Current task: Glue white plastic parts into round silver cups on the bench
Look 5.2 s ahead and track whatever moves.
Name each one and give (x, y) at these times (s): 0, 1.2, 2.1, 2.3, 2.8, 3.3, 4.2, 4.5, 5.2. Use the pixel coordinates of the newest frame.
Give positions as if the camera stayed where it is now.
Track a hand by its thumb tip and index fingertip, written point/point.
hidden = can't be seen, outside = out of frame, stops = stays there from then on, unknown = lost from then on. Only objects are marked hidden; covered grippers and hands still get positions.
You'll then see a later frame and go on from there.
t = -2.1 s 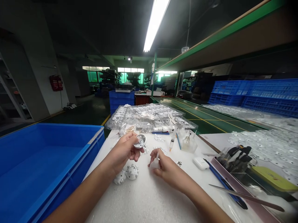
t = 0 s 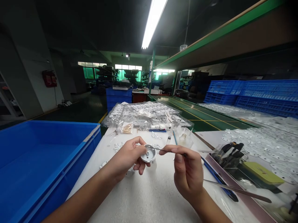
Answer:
round silver cup: (148, 154) (146, 151) (156, 156) (169, 148) (176, 139) (162, 152) (158, 156) (156, 157) (146, 148)
thin metal applicator tool: (161, 149) (190, 132) hidden hidden hidden hidden hidden hidden hidden
small white plastic part: hidden hidden hidden hidden (140, 150) (144, 143) (157, 152) (157, 154) hidden
left hand: (147, 149)/(146, 150) (144, 148)/(144, 149) (150, 157)/(158, 152) (152, 151)/(153, 137) (141, 150)/(140, 151) (145, 146)/(144, 142) (158, 154)/(157, 149) (159, 162)/(157, 154) (144, 152)/(148, 147)
right hand: (177, 156)/(175, 152) (195, 131)/(195, 130) (162, 159)/(156, 153) (173, 150)/(168, 146) (178, 137)/(172, 140) (168, 154)/(164, 150) (161, 159)/(160, 155) (162, 157)/(161, 156) (159, 156)/(159, 147)

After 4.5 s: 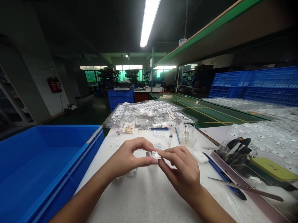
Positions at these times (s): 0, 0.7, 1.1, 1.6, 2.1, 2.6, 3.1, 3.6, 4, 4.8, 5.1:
round silver cup: (154, 155) (144, 147) (137, 139) (146, 149) (149, 154) (150, 155) (150, 154) (138, 142) (139, 143) (140, 144) (142, 146)
translucent glue squeeze bottle: (153, 163) (153, 163) (153, 162) (179, 141) (180, 148) (181, 155) (181, 155) (163, 143) (152, 161) (148, 163) (148, 163)
thin metal applicator tool: hidden hidden hidden hidden hidden hidden hidden hidden hidden (189, 130) (194, 127)
left hand: (157, 161)/(155, 152) (143, 151)/(146, 147) (138, 143)/(137, 141) (147, 148)/(140, 147) (150, 153)/(142, 151) (151, 154)/(144, 152) (150, 153)/(144, 151) (141, 142)/(136, 141) (141, 142)/(135, 142) (140, 144)/(134, 144) (142, 145)/(135, 145)
right hand: (161, 156)/(159, 154) (158, 155)/(157, 145) (150, 162)/(156, 159) (176, 142)/(179, 133) unknown

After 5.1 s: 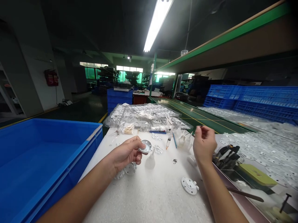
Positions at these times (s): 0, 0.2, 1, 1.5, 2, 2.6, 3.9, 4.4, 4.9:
round silver cup: (145, 147) (147, 149) (149, 153) (150, 154) (150, 153) (157, 156) (166, 168) (160, 160) (158, 153)
thin metal applicator tool: (192, 133) (184, 136) (163, 148) (193, 135) (189, 129) hidden hidden hidden hidden
left hand: (146, 146)/(139, 146) (147, 149)/(141, 147) (150, 152)/(144, 149) (150, 152)/(143, 150) (151, 152)/(144, 150) (154, 160)/(157, 155) (157, 142)/(154, 143) (159, 137)/(156, 134) (156, 142)/(155, 142)
right hand: (197, 128)/(197, 128) (201, 139)/(200, 137) (179, 151)/(177, 147) (200, 134)/(200, 132) (189, 134)/(191, 130) (166, 160)/(169, 156) (171, 168)/(172, 164) (167, 161)/(166, 160) (166, 155)/(164, 154)

